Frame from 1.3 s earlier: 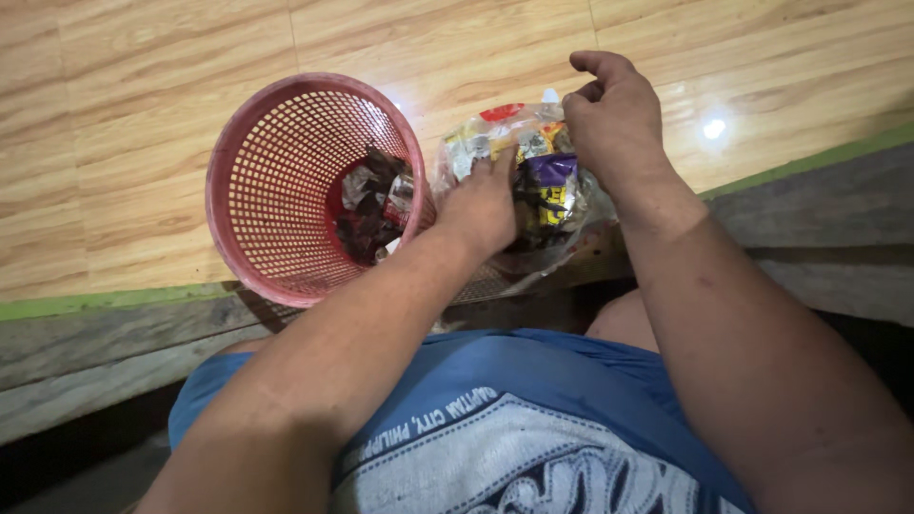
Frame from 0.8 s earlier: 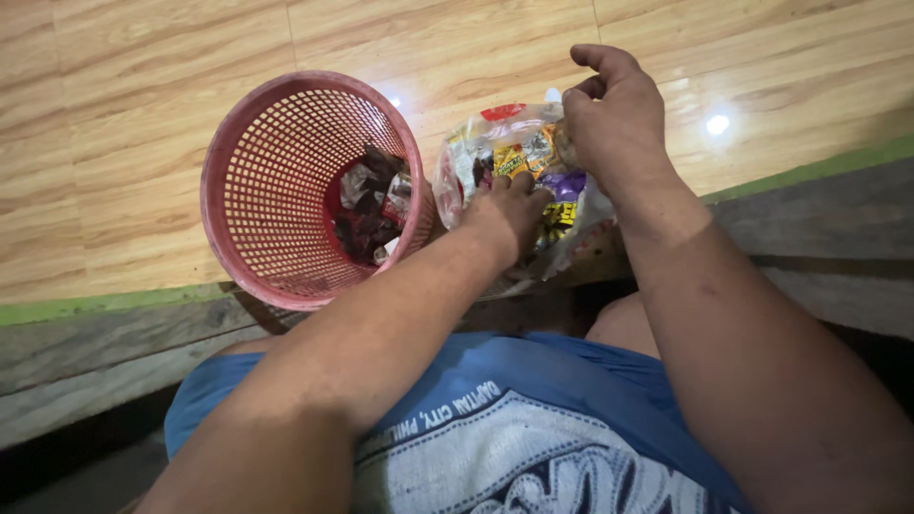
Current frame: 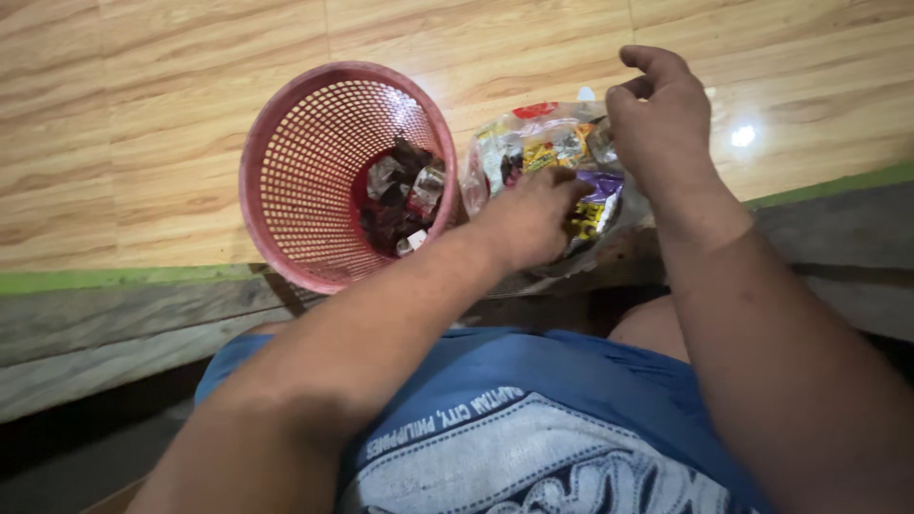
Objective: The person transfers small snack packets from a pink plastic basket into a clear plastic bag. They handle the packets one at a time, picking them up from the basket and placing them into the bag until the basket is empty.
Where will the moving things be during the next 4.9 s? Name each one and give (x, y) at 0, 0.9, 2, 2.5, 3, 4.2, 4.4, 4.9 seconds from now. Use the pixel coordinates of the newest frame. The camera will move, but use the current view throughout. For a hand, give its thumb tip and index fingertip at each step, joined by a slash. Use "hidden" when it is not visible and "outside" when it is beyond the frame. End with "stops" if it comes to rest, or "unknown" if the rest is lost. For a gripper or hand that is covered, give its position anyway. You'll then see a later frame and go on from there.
crumpled brown wrapper: (406, 163) (404, 161) (385, 165) (364, 147) (549, 124) (576, 145) (577, 146) (565, 159)
crumpled whitish wrapper: hidden hidden hidden hidden hidden (528, 173) (528, 173) (529, 139)
left hand: (566, 230)/(589, 181) (394, 178)/(394, 166) (362, 146)/(351, 153) (325, 128)/(331, 134) (489, 96)/(498, 126) (599, 242)/(590, 179) (596, 235)/(592, 180) (519, 185)/(530, 142)
right hand: (617, 93)/(629, 52) (600, 110)/(618, 75) (596, 109)/(609, 80) (603, 112)/(609, 66) (623, 89)/(640, 52) (601, 117)/(609, 57) (604, 112)/(614, 50) (617, 109)/(629, 46)

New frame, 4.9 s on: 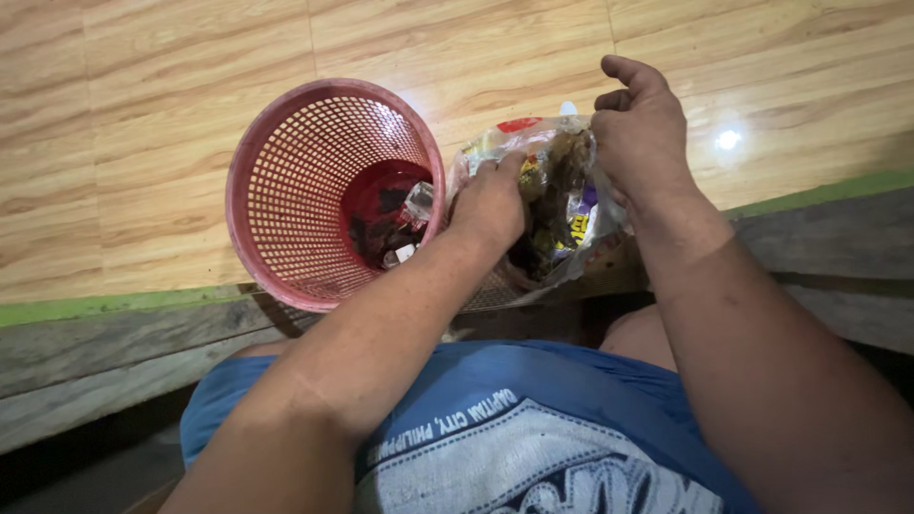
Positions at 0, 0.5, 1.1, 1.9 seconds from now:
clear plastic bag of wrappers: (543, 200) (548, 199) (505, 206) (534, 201)
crumpled whitish wrapper: (517, 154) (493, 185) (351, 163) (330, 251)
left hand: (508, 199)/(518, 157) (506, 184)/(501, 144) (345, 176)/(326, 138) (437, 265)/(432, 208)
right hand: (601, 125)/(610, 65) (602, 127)/(607, 67) (550, 187)/(544, 138) (541, 254)/(526, 222)

